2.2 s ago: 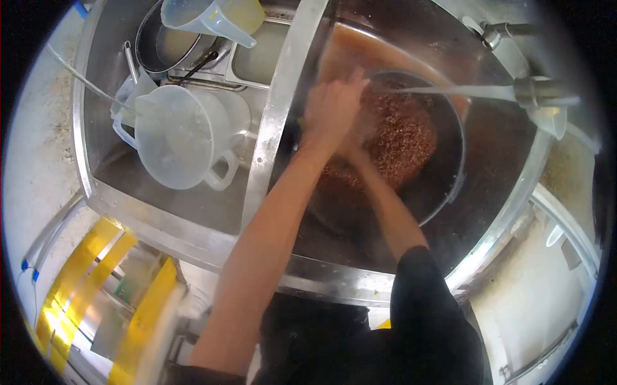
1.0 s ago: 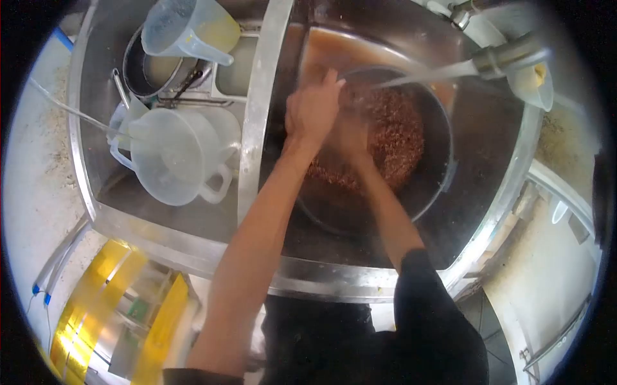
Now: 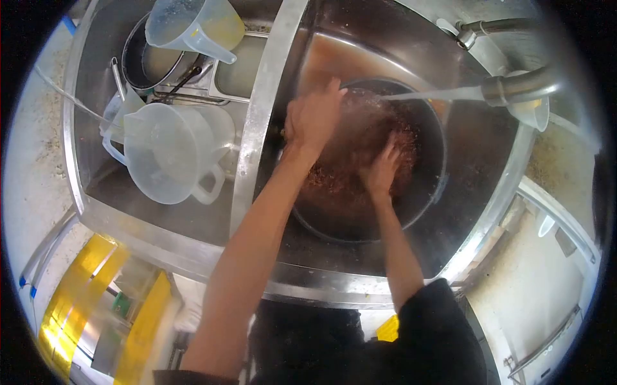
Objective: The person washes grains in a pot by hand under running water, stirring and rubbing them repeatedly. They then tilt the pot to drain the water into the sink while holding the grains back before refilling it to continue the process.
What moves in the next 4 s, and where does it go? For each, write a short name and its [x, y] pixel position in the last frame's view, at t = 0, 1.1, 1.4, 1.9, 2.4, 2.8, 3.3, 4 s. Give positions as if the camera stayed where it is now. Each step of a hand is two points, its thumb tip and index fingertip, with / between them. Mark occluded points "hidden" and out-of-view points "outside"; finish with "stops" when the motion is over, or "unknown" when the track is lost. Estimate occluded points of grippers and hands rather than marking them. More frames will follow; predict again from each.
large black pot: [366, 159] [363, 163] [362, 162] [360, 161] [360, 163] [358, 164] [360, 166] [378, 153]
left hand: [344, 91]/[331, 90] [344, 93]/[331, 92] [344, 91]/[332, 88] [343, 92]/[334, 83] [344, 93]/[335, 84] [345, 96]/[339, 84] [346, 94]/[336, 84] [378, 67]/[370, 61]
right hand: [358, 157]/[392, 137] [387, 127]/[394, 118] [368, 134]/[379, 121] [322, 195]/[307, 182] [382, 163]/[386, 144] [360, 157]/[356, 156] [359, 112]/[369, 97] [359, 99]/[362, 83]

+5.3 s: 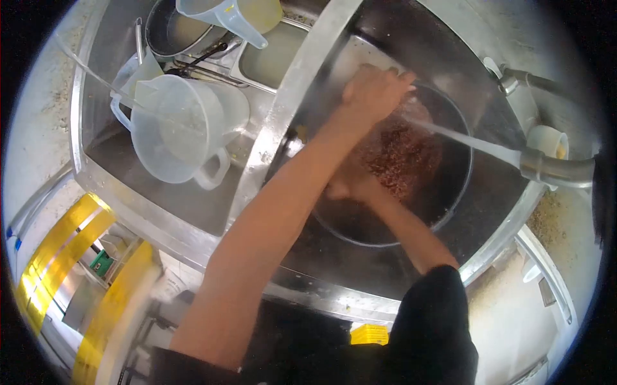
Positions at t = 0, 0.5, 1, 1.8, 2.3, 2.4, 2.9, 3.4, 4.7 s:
reddish-brown grains: [390, 156] [387, 159] [381, 148] [374, 148] [382, 155] [381, 151] [377, 149] [375, 152] [374, 154]
left hand: [410, 89]/[401, 80] [406, 89]/[409, 70] [354, 144]/[329, 116] [343, 143]/[326, 141] [347, 126]/[355, 134] [348, 133]/[338, 134] [346, 137]/[361, 145] [347, 116]/[324, 113] [345, 123]/[334, 114]
right hand: [329, 184]/[324, 158] [357, 166]/[365, 142] [390, 167]/[421, 168] [389, 170]/[407, 170] [414, 155]/[408, 152] [401, 162]/[413, 157] [393, 161]/[380, 156] [400, 137]/[417, 129] [413, 140]/[421, 131]

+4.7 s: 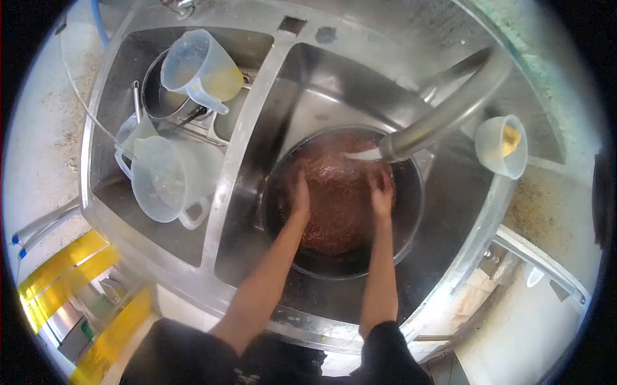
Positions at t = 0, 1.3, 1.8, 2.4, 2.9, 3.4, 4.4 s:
left hand: [307, 171]/[300, 163] [319, 190]/[317, 162] [319, 156]/[322, 167] [314, 182]/[317, 193] [311, 197]/[298, 199] [303, 176]/[293, 177] [320, 149]/[313, 145]
right hand: [370, 175]/[380, 166] [355, 210]/[370, 209] [372, 185]/[358, 181] [347, 204]/[349, 203] [340, 220]/[361, 213] [367, 199]/[376, 191] [373, 163]/[378, 160]

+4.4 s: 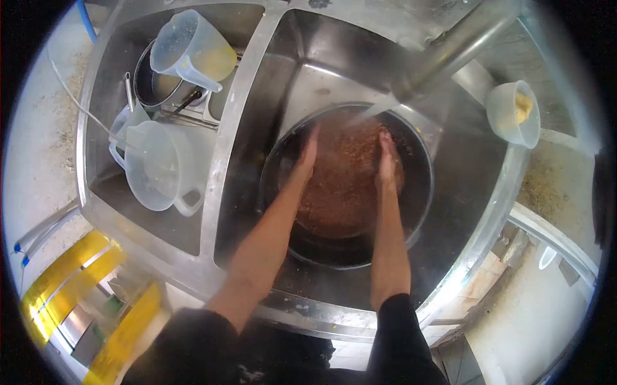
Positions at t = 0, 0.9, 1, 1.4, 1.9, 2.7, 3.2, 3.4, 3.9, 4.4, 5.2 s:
reddish-brown grains: [342, 173] [347, 173] [343, 173] [342, 165] [346, 142] [345, 144] stops
left hand: [322, 123]/[315, 121] [325, 178]/[318, 150] [326, 176]/[310, 148] [322, 136]/[314, 139] [327, 162]/[342, 134] [352, 137]/[348, 125] [398, 126]/[395, 115] [396, 108]/[383, 107] [359, 95]/[365, 94] [355, 99]/[361, 97] [306, 102]/[313, 103]
right hand: [379, 136]/[384, 134] [361, 174]/[379, 153] [364, 182]/[385, 167] [360, 148]/[374, 149] [362, 162]/[353, 143] [377, 139]/[379, 129] [389, 126]/[389, 117] [382, 111]/[365, 103] [377, 94]/[349, 88] [373, 91]/[354, 86] [372, 91]/[350, 84]

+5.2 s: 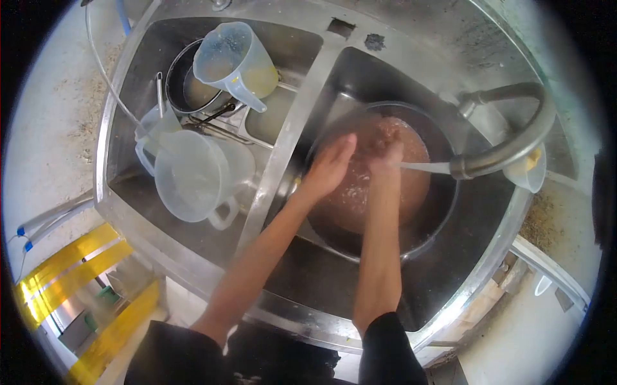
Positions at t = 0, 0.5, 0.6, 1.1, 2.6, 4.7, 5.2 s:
large black pot: [383, 181] [383, 181] [383, 181] [383, 181] [388, 196] hidden hidden
left hand: [352, 138]/[353, 137] [343, 144]/[344, 138] [341, 146]/[343, 140] [341, 156]/[346, 154] [336, 166]/[332, 158] unknown
right hand: [405, 130]/[386, 121] [400, 133]/[385, 123] [404, 137]/[390, 126] [464, 107]/[437, 94] [448, 221]/[455, 221] unknown

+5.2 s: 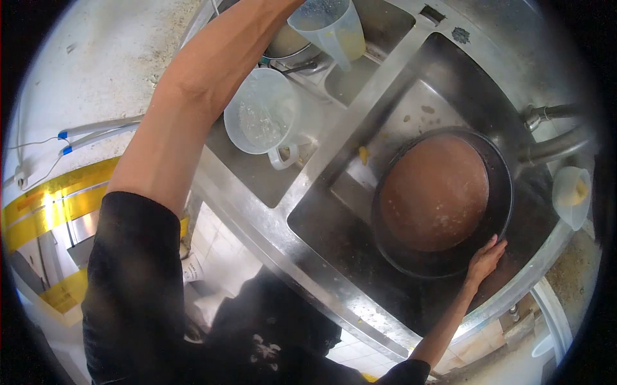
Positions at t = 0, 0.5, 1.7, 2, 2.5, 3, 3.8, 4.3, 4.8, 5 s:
large black pot: hidden [442, 203] [447, 205] [443, 208] [434, 222] [441, 213] [452, 193] stops

